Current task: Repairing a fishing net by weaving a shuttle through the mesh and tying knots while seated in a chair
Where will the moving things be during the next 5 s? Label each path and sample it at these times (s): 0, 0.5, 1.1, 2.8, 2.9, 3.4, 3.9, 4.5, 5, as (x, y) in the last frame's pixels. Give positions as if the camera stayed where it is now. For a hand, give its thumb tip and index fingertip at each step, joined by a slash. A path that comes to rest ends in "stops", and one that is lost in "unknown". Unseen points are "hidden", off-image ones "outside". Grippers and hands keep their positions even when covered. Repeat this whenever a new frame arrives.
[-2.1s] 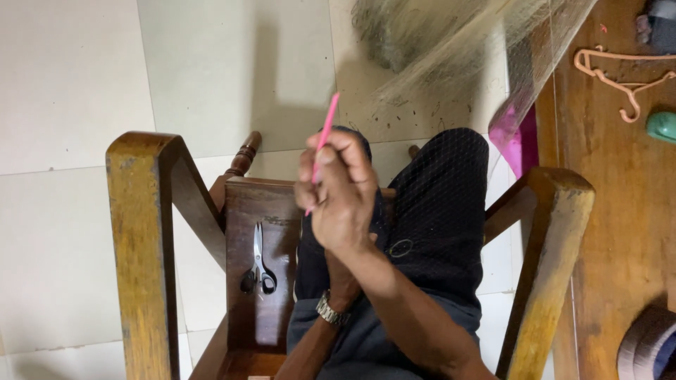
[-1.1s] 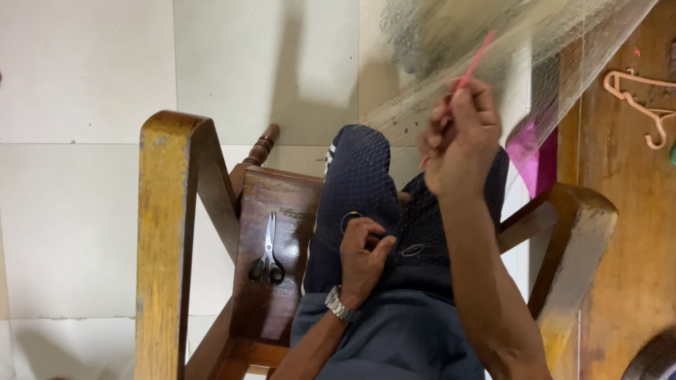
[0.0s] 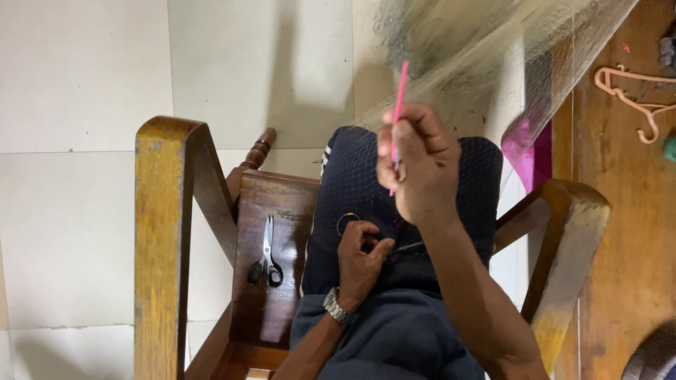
pink netting shuttle: (398, 128) (276, 325) (438, 230) (352, 244) (342, 275) (287, 304) (399, 98) (475, 107) (494, 119)
translucent fishing net: (484, 65) (485, 72) (487, 68) (479, 67) (481, 68) (484, 73) (480, 65) (467, 58) (470, 60)
left hand: (390, 237)/(376, 231) (376, 240)/(385, 245) (378, 235)/(382, 234) (358, 249)/(356, 235) (371, 245)/(373, 236) (374, 238)/(375, 239) (380, 248)/(380, 252) (389, 236)/(393, 226) (374, 227)/(378, 234)
right hand: (400, 121)/(387, 117) (276, 335)/(263, 328) (433, 231)/(428, 231) (309, 316)/(301, 317) (303, 327)/(294, 328) (260, 324)/(262, 322) (397, 79)/(378, 67) (479, 82)/(462, 79) (496, 95)/(485, 89)

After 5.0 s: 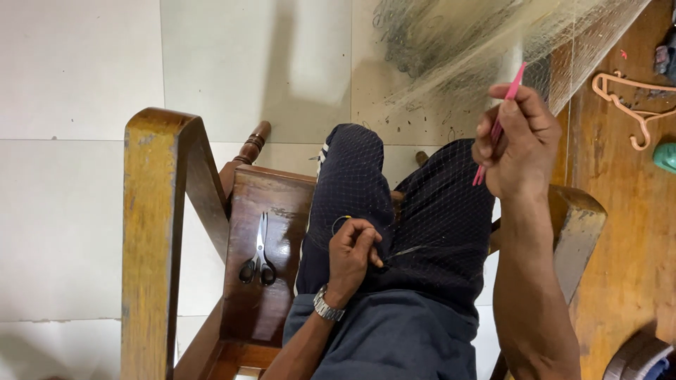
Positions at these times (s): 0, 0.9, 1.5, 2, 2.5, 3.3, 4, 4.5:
pink netting shuttle: (500, 125) (435, 186) (443, 206) (435, 205) (419, 207) (410, 215) (444, 212) (428, 208)
left hand: (372, 228)/(375, 236) (388, 236)/(389, 235) (391, 240)/(391, 238) (390, 240)/(389, 239) (388, 243)/(388, 240) (379, 238)/(383, 236) stops
right hand: (503, 99)/(492, 93) (426, 186)/(407, 183) (429, 210)/(420, 215) (411, 213)/(412, 215) (397, 221)/(398, 223) (390, 220)/(395, 218) (426, 216)/(421, 217) (404, 215)/(403, 218)

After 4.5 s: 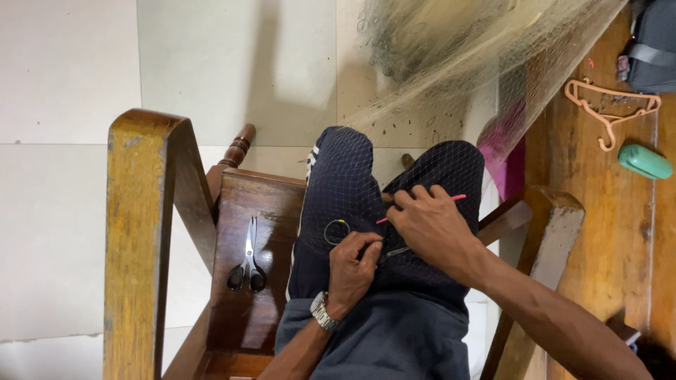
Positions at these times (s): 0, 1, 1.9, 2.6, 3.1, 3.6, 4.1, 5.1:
pink netting shuttle: (421, 208) (431, 200) (303, 269) (246, 260) (242, 261) (239, 270) (406, 203) (370, 228)
left hand: (377, 241)/(380, 236) (372, 230)/(370, 225) (361, 239)/(363, 237) (371, 242)/(376, 237) (365, 239)/(373, 237) (368, 237)/(372, 239) (372, 237)/(373, 238) (372, 236)/(377, 239)
right hand: (399, 216)/(398, 219) (409, 208)/(403, 213) (296, 278)/(288, 274) (238, 265)/(221, 266) (232, 264)/(221, 268) (230, 286)/(217, 277) (404, 208)/(395, 204) (367, 229)/(365, 222)

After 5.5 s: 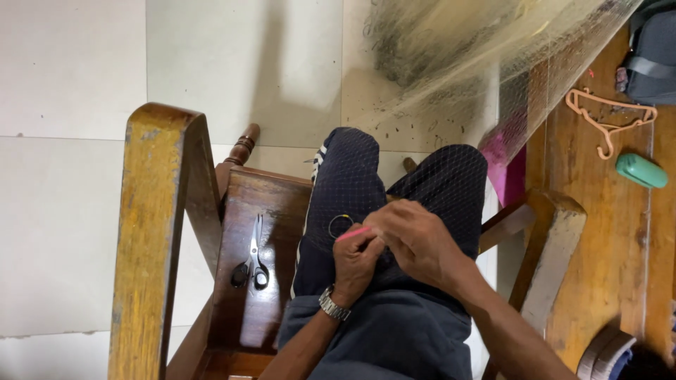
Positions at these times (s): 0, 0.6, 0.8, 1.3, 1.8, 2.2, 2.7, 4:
pink netting shuttle: (375, 226) (420, 234) (414, 238) (326, 333) (296, 357) (271, 377) (405, 210) (327, 333)
left hand: (384, 236)/(384, 235) (390, 236)/(389, 236) (391, 238)/(389, 237) (376, 245)/(376, 256) (380, 253)/(382, 258) (381, 259)/(381, 262) (369, 239)/(377, 247) (370, 237)/(382, 244)
right hand: (376, 228)/(368, 227) (419, 234)/(414, 237) (408, 238)/(408, 241) (327, 321)/(316, 322) outside outside/(261, 374) (402, 213)/(391, 216) (309, 355)/(301, 356)

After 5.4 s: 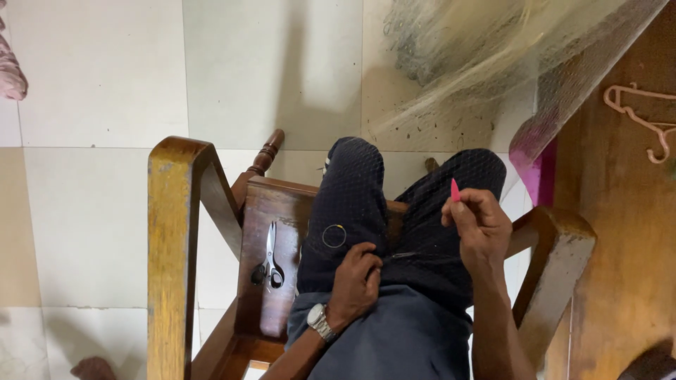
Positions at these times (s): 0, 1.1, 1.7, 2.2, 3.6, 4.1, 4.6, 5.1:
pink netting shuttle: (459, 211) (413, 237) (449, 241) (466, 259) (471, 242) stops
black-handled scissors: (269, 259) (269, 259) (274, 263) (266, 267) (394, 289) (404, 281) (386, 269) (378, 263)
translucent fishing net: (494, 72) (499, 66) (499, 66) (499, 66) (499, 66) (512, 73) (502, 72) (496, 70)
left hand: (374, 268)/(379, 264) (362, 275)/(368, 271) (276, 267)/(267, 257) (264, 266)/(264, 261) (370, 258)/(374, 252) (364, 218)/(369, 220) (359, 218)/(361, 220) (360, 220)/(362, 222)
right hand: (456, 201)/(452, 201) (409, 233)/(406, 232) (446, 234)/(449, 225) (466, 260)/(463, 244) (403, 321)/(377, 298) (424, 298)/(388, 298) (390, 283)/(374, 283) (375, 281)/(369, 278)

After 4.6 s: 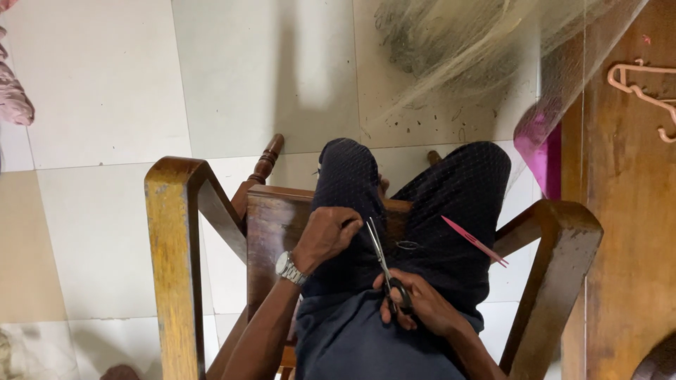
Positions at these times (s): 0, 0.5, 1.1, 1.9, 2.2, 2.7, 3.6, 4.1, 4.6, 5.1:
black-handled scissors: (387, 273) (377, 267) (378, 266) (401, 265) (395, 259) (407, 265) (389, 254) (378, 252) (374, 253) (370, 249)
translucent fishing net: (491, 68) (485, 66) (483, 65) (475, 66) (473, 66) (462, 64) (468, 65) (459, 64) (462, 66) (466, 66)
left hand: (358, 222)/(360, 225) (359, 225)/(362, 227) (359, 221)/(363, 220) (351, 223)/(355, 210) (348, 218)/(351, 219) (342, 210)/(352, 207) (354, 222)/(355, 219) stops
right hand: (390, 289)/(376, 288) (376, 287)/(371, 283) (375, 288)/(374, 282) (403, 304)/(399, 282) (403, 295)/(406, 266) (422, 301)/(422, 268) (404, 287)/(405, 269) (385, 286)/(395, 272) (377, 285)/(387, 271) (371, 280)/(384, 265)

